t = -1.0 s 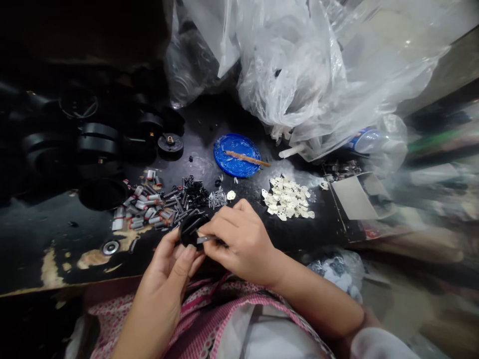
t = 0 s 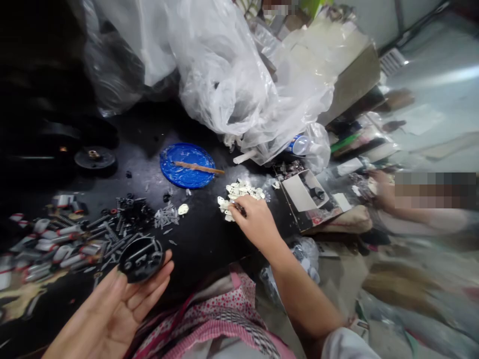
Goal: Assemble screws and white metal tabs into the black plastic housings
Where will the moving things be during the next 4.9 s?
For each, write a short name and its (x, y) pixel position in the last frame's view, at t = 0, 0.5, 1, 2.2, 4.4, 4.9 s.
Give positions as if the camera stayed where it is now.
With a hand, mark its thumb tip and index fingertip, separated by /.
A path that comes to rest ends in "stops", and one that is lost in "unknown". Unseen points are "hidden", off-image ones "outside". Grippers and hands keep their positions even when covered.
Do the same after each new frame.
round black plastic housing: (128, 255) (123, 253) (130, 255) (143, 261) hidden hidden
small dark-handled metal tool: (239, 208) (173, 251) (157, 277) (159, 281) (69, 240) (98, 265)
white metal tab: (229, 210) (155, 254) (145, 265) (147, 267) hidden hidden
right hand: (232, 208)/(233, 210) (155, 258)/(157, 259) (149, 270)/(143, 273) (154, 272)/(148, 276) (61, 248)/(71, 239) (72, 279)/(60, 278)

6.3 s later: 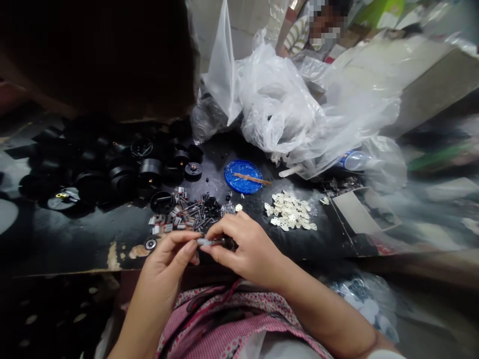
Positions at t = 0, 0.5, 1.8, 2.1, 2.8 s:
small dark-handled metal tool: (219, 242) hidden (222, 235) (223, 237) (210, 221)
left hand: (196, 241)/(199, 237) (201, 283)/(215, 281) (169, 203)/(157, 190) (171, 204)/(161, 197) unknown
right hand: (203, 248)/(208, 243) (217, 281)/(219, 294) (210, 239)/(212, 243) (215, 241)/(215, 242) (211, 226)/(213, 222)

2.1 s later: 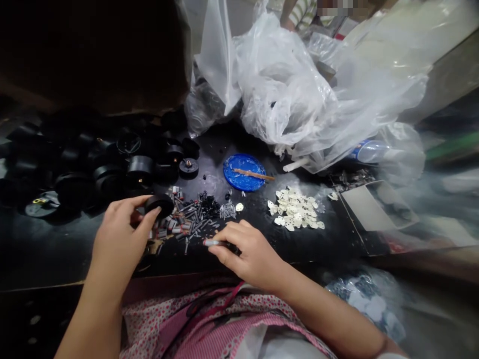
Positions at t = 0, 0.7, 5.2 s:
round black plastic housing: (159, 206) hidden (205, 222)
small dark-handled metal tool: (221, 243) (207, 223) hidden
right hand: (211, 250)/(212, 249) (208, 229)/(210, 225) (245, 169)/(247, 177)

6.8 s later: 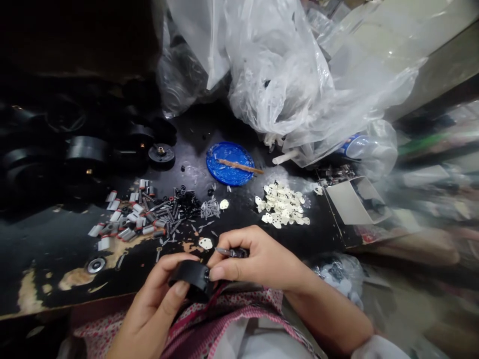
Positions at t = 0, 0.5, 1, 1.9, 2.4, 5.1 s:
round black plastic housing: (191, 278) (151, 249) (155, 240) (165, 249) (166, 258) (156, 248)
small dark-handled metal tool: (233, 252) (188, 221) (204, 238) (214, 244) (210, 249) (203, 238)
left hand: (181, 276)/(185, 262) (149, 243)/(139, 226) (156, 237)/(156, 219) (159, 245)/(160, 234) (177, 258)/(163, 244) (159, 242)/(162, 228)
right hand: (204, 279)/(209, 275) (185, 224)/(193, 221) (183, 240)/(175, 237) (180, 250)/(179, 245) (182, 254)/(187, 251) (192, 241)/(194, 242)

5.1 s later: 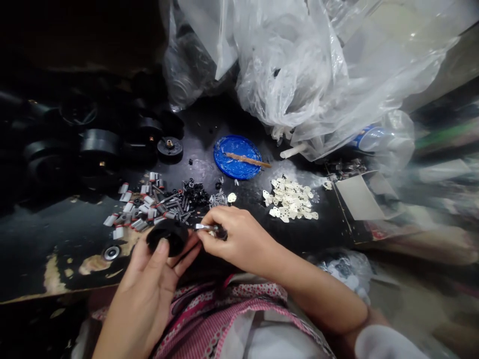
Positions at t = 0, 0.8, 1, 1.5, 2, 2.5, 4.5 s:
round black plastic housing: (168, 237) (195, 230) (197, 229) (182, 229) (183, 228) (181, 228) outside
small dark-handled metal tool: (212, 229) (216, 236) (205, 243) (229, 233) (227, 236) (216, 253) (237, 241)
white metal tab: hidden hidden hidden (213, 236) (208, 238) (203, 239) hidden
left hand: (170, 232)/(172, 219) (195, 245)/(185, 231) (197, 244)/(191, 231) (176, 235)/(181, 225) (175, 236)/(183, 223) (176, 238)/(176, 226) unknown
right hand: (201, 232)/(203, 234) (207, 232)/(203, 236) (205, 235)/(203, 241) (225, 232)/(220, 233) (214, 238)/(218, 240) (213, 244)/(207, 245) (227, 242)/(224, 246)

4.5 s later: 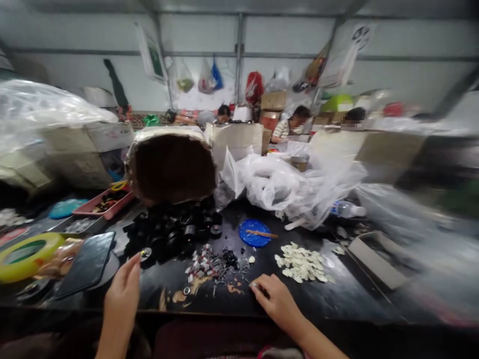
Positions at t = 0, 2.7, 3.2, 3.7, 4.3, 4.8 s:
round black plastic housing: (144, 255) hidden hidden (173, 258) stops
round black plastic housing: hidden hidden hidden (156, 260) (151, 267) (219, 286)
small dark-handled metal tool: (260, 287) hidden hidden (263, 289) (245, 282) (234, 282)

